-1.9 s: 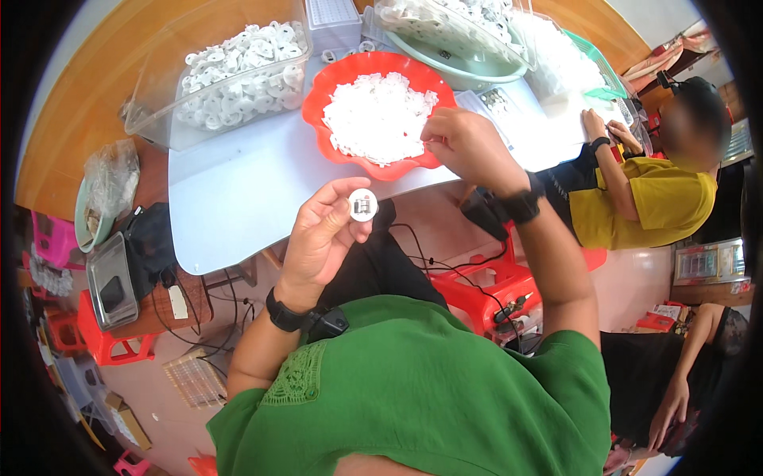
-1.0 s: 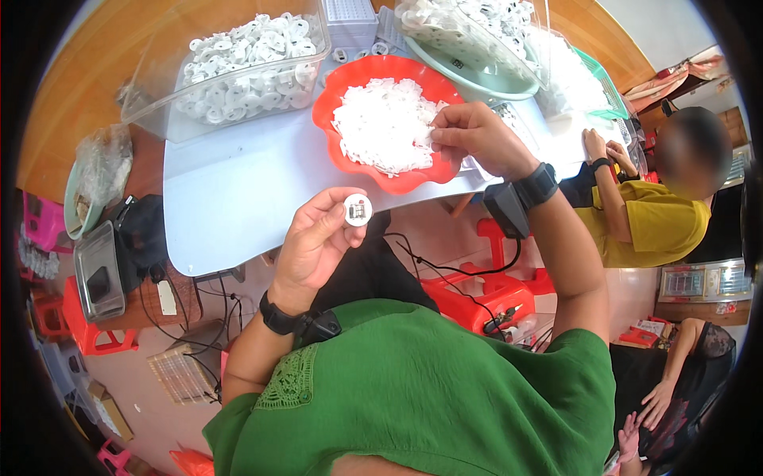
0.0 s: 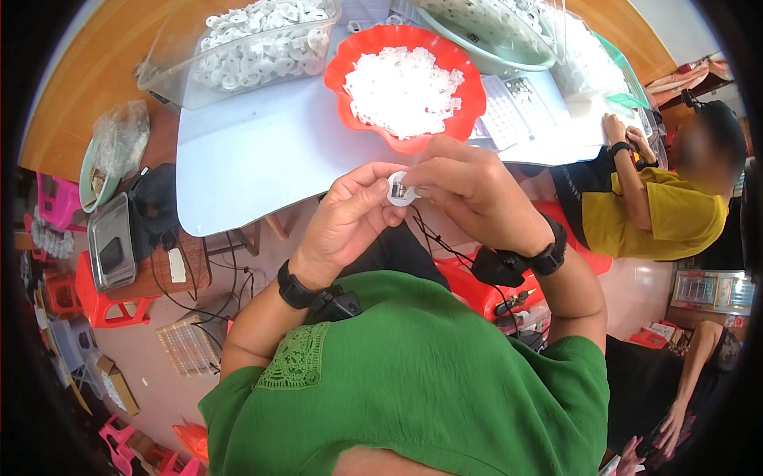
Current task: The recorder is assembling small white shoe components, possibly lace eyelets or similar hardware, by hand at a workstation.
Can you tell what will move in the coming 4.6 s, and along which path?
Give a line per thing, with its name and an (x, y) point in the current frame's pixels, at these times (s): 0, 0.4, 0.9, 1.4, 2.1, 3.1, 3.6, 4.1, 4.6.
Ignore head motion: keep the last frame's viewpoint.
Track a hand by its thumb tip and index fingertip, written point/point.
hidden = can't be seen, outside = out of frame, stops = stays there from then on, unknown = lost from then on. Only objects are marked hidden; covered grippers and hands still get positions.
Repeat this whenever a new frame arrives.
round white plastic housing: hidden hidden hidden hidden hidden hidden hidden (492, 62) (425, 174)
left hand: (382, 180)/(405, 169) (382, 182)/(407, 171) (385, 185)/(408, 174) (396, 189)/(411, 169) (393, 184)/(408, 168) (300, 65)/(329, 62) (333, 144)/(356, 143) (381, 142)/(405, 142) (402, 171)/(427, 161)
right hand: (427, 193)/(417, 181) (419, 189)/(415, 184) (420, 188)/(419, 185) (417, 188)/(423, 176) (414, 186)/(421, 184) (537, 41)/(535, 46) (510, 15)/(518, 22) (509, 86)/(509, 66) (444, 195)/(441, 170)

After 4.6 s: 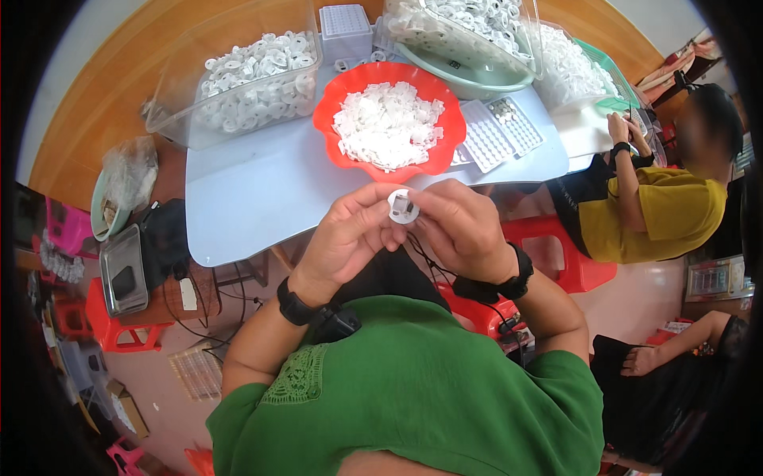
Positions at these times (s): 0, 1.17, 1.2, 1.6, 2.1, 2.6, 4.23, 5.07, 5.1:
round white plastic housing: (403, 206) (396, 215) (396, 215) (397, 214) (396, 218) (397, 224) (390, 216) (402, 204) (402, 205)
left hand: (381, 205)/(406, 193) (376, 207)/(406, 206) (376, 206)/(406, 206) (375, 203)/(403, 207) (373, 206)/(399, 203) (376, 211)/(403, 204) (385, 223)/(395, 199) (387, 216)/(395, 207) (387, 217)/(396, 208)
right hand: (423, 223)/(415, 201) (413, 216)/(414, 226) (413, 213)/(413, 224) (415, 208)/(416, 222) (411, 218)/(413, 228) (412, 227)/(419, 230) (409, 220)/(406, 227) (420, 208)/(418, 214) (421, 208)/(418, 214)

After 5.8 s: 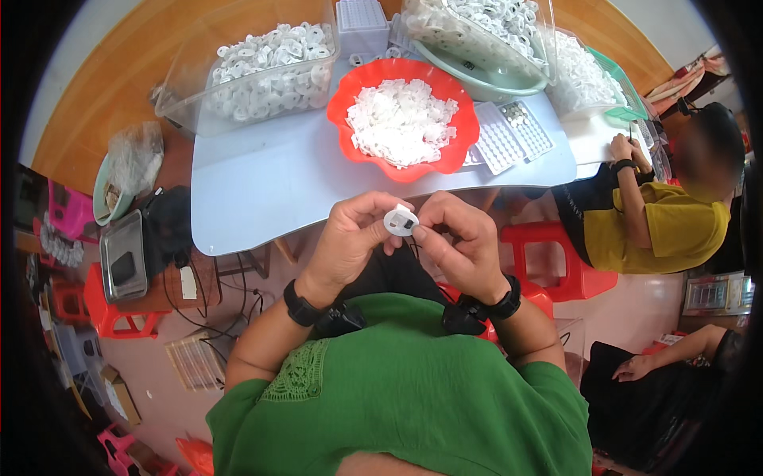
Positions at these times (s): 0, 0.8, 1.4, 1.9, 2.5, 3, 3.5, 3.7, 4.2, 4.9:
round white plastic housing: (401, 221) (405, 216) (411, 171) (371, 49) hidden hidden hidden hidden hidden hidden
round white plastic housing: hidden hidden hidden hidden hidden hidden (552, 47) (486, 133) (404, 222) (410, 219)
left hand: (397, 220)/(407, 208) (397, 224)/(402, 215) (385, 213)/(392, 203) (357, 204)/(367, 201) (347, 203)/(357, 202) (345, 200)/(355, 200) (348, 206)/(358, 202) (374, 216)/(386, 205) (393, 222)/(406, 208) (398, 217)/(413, 205)
right hand: (420, 234)/(428, 232) (422, 222)/(422, 229) (433, 168)/(433, 177) (379, 47)/(379, 54) (500, 167)/(494, 163) (547, 60)/(546, 58) (558, 58)/(554, 51) (507, 148)/(498, 130) (418, 244)/(417, 230) (407, 234)/(423, 213)

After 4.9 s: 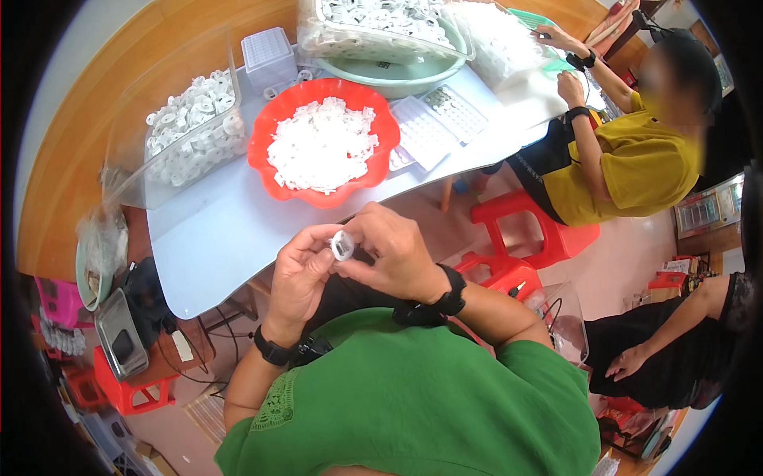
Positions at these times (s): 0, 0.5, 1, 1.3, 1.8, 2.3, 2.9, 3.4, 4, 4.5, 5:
round white plastic housing: (342, 245) (315, 236) (314, 229) (316, 231) (315, 236) (326, 237) (336, 253) (338, 250) (320, 242) (314, 236) (322, 239)
left hand: (329, 247)/(343, 230) (294, 231)/(320, 221) (293, 223)/(322, 217) (296, 226)/(323, 218) (295, 231)/(320, 222) (304, 234)/(329, 224) (322, 250)/(340, 239) (325, 248)/(344, 237) (304, 238)/(323, 227) (295, 234)/(315, 220) (305, 239)/(325, 229)
right hand: (345, 259)/(351, 236) (451, 114)/(446, 109) (445, 110)/(445, 107) (448, 111)/(451, 111) (449, 113)/(450, 112) (425, 163)/(426, 157) (349, 253)/(354, 251) (351, 252)/(350, 248) (461, 110)/(460, 110) (458, 112)/(458, 109) (403, 187)/(401, 178)

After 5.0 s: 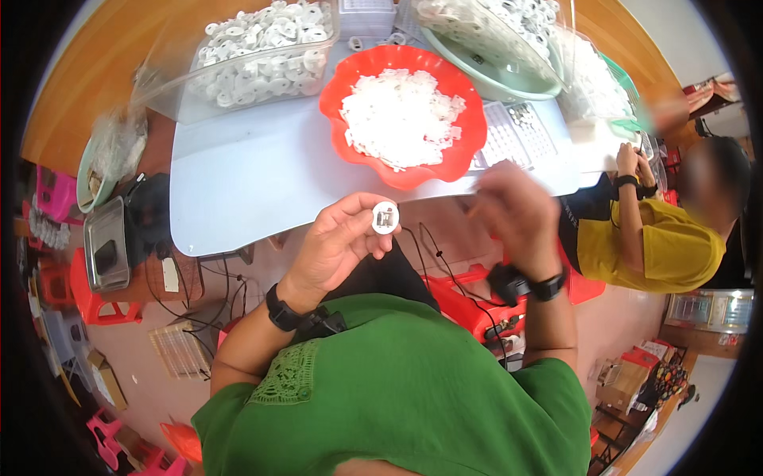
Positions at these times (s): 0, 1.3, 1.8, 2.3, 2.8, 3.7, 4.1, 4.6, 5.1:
round white plastic housing: (385, 217) (395, 240) (394, 247) (398, 241) (399, 245) (405, 245) (406, 248) (356, 205) (357, 197)
small silver button cell: hidden (396, 240) (394, 247) (398, 241) (398, 246) hidden hidden (356, 207) (357, 200)
left hand: (367, 211)/(390, 207) (377, 232)/(401, 228) (381, 238)/(401, 235) (388, 238)/(403, 232) (384, 242)/(405, 234) (407, 256)/(417, 240) (408, 256)/(420, 244) (336, 199)/(359, 182) (335, 193)/(361, 184)
right hand: (486, 194)/(490, 185) (409, 242)/(415, 240) (409, 250)/(410, 247) (408, 240)/(416, 238) (400, 246)/(406, 235) (417, 256)/(419, 253) (413, 258)/(418, 256) (444, 142)/(441, 139) (431, 143)/(438, 141)

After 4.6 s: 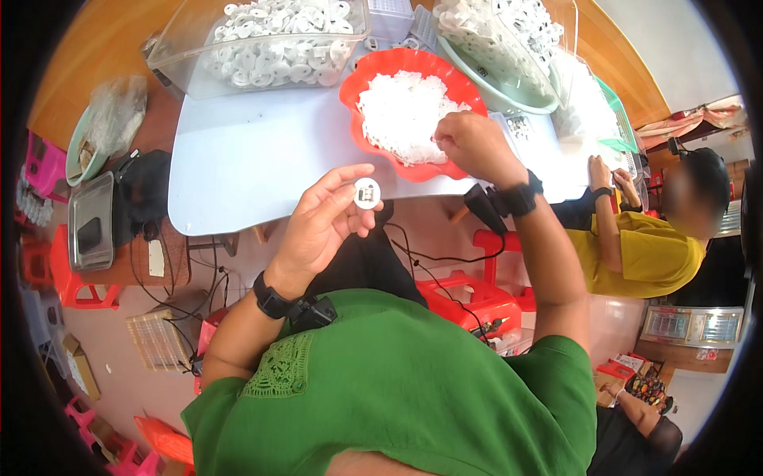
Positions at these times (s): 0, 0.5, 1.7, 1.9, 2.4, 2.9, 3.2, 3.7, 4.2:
round white plastic housing: (366, 193) (367, 186) (398, 216) (399, 218) (399, 212) (396, 211) (396, 217) (398, 205) outside
small white plastic cover: hidden (429, 135) (401, 222) (400, 221) (401, 209) (397, 211) (397, 217) (400, 207) hidden
left hand: (349, 186)/(370, 172) (348, 180)/(371, 175) (383, 212)/(404, 201) (382, 212)/(406, 201) (388, 213)/(406, 198) (391, 218)/(405, 199) (389, 219)/(402, 205) (378, 197)/(394, 177) outside
right hand: (447, 142)/(444, 140) (437, 142)/(443, 141) (411, 221)/(407, 215) (412, 213)/(412, 209) (412, 212)/(419, 197) (403, 220)/(415, 209) (404, 222)/(413, 220) (413, 205)/(413, 202) (509, 139)/(506, 136)

